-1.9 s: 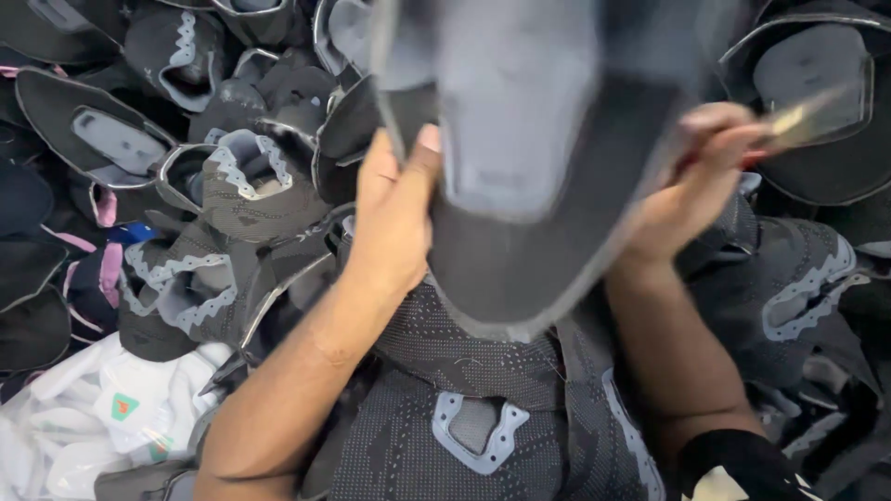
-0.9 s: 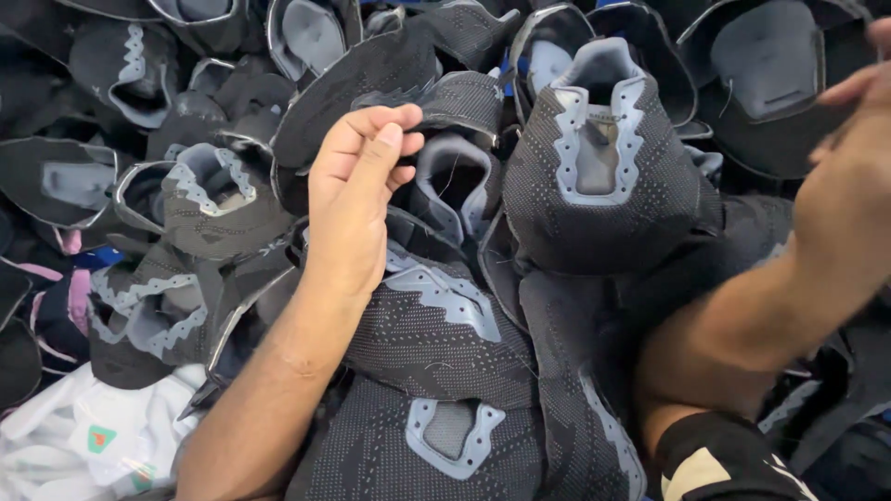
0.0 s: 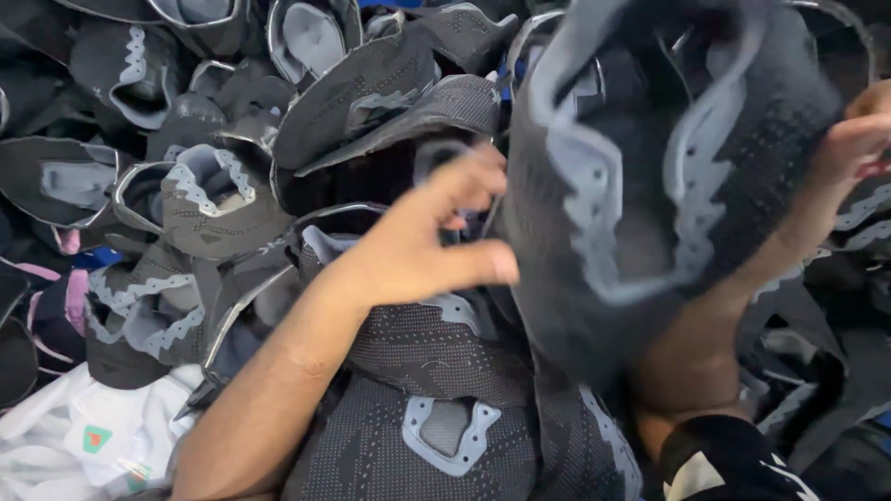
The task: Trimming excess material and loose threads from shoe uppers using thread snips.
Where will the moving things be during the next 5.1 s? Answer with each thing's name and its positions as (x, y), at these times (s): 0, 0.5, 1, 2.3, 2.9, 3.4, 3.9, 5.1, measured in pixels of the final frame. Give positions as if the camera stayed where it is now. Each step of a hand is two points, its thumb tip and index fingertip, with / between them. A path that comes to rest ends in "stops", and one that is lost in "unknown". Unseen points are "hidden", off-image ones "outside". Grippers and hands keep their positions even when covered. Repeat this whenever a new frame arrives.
red-handled thread snips: (707, 150) (721, 206) (718, 247) (604, 120) (597, 126) (635, 104) (573, 146) (572, 164)
black knit shoe upper with gray trim: (647, 188) (521, 125) (475, 128) (446, 116) (451, 127) (432, 129) (453, 138) (475, 143)
left hand: (498, 243)/(462, 124) (469, 183)/(471, 177) (426, 153)/(434, 133) (313, 138)/(385, 117) (369, 175)/(412, 142) (361, 161)/(397, 121) (391, 175)/(416, 137) (416, 189)/(437, 143)
right hand: (643, 155)/(686, 123) (690, 150)/(668, 135) (683, 263)/(715, 218) (559, 119)/(552, 117) (552, 119)/(563, 163) (602, 115)/(594, 113) (540, 157)/(569, 128) (542, 178)/(567, 149)

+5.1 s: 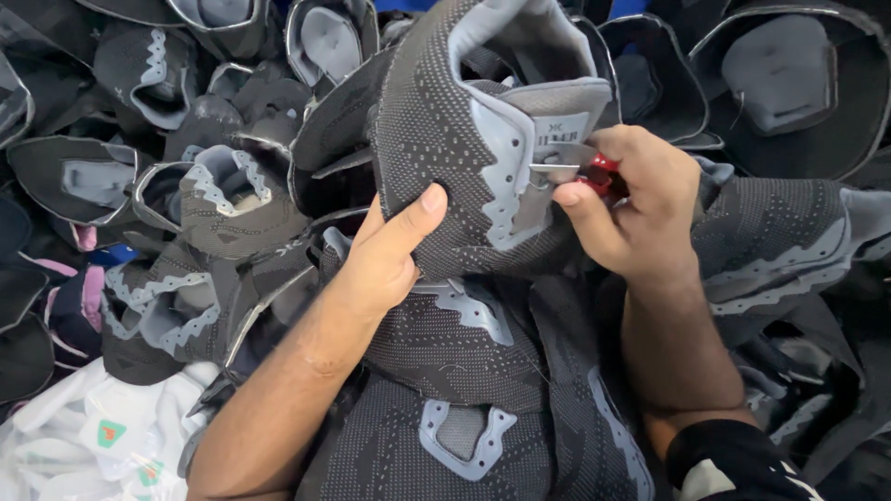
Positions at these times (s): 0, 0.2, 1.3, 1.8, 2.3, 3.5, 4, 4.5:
red-handled thread snips: (588, 168) (653, 142) (540, 160) (648, 192) (595, 198) (538, 161) (577, 163) (584, 159)
black knit shoe upper with gray trim: (490, 146) (486, 146) (437, 123) (459, 133) (467, 137) (436, 130) (450, 135) (465, 146)
left hand: (430, 191)/(452, 146) (415, 181)/(446, 144) (410, 181)/(417, 136) (417, 174)/(432, 138) (436, 186)/(457, 154) (403, 174)/(420, 129) (397, 168)/(429, 130) (387, 160)/(420, 123)
right hand: (557, 182)/(583, 154) (617, 153)/(621, 158) (513, 170)/(539, 157) (562, 174)/(604, 149) (542, 169)/(564, 156) (514, 172)/(543, 162) (560, 172)/(556, 175) (545, 168)/(579, 138)

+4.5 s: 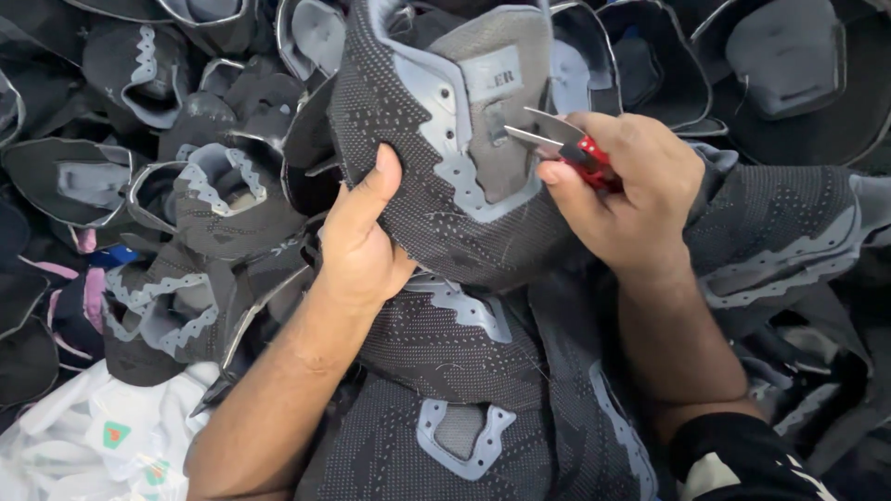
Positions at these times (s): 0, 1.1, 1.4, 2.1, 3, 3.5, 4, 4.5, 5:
red-handled thread snips: (578, 150) (591, 176) (591, 177) (587, 183) (608, 129) (575, 167) (601, 166) (563, 182) (664, 159)
black knit shoe upper with gray trim: (457, 139) (490, 174) (490, 174) (490, 178) (491, 164) (487, 158) (479, 158) (478, 156) (485, 158)
left hand: (378, 156)/(410, 117) (406, 170)/(444, 137) (406, 170)/(445, 136) (406, 173)/(448, 135) (428, 177)/(450, 145) (413, 162)/(438, 134) (402, 163)/(433, 130) (412, 167)/(443, 136) (397, 163)/(424, 123)
right hand: (537, 160)/(572, 128) (558, 201)/(597, 177) (562, 202)/(602, 176) (558, 212)/(596, 193) (599, 146)/(604, 167) (545, 190)/(591, 177) (570, 189)/(607, 179) (536, 203)/(587, 187) (619, 172)/(638, 175)

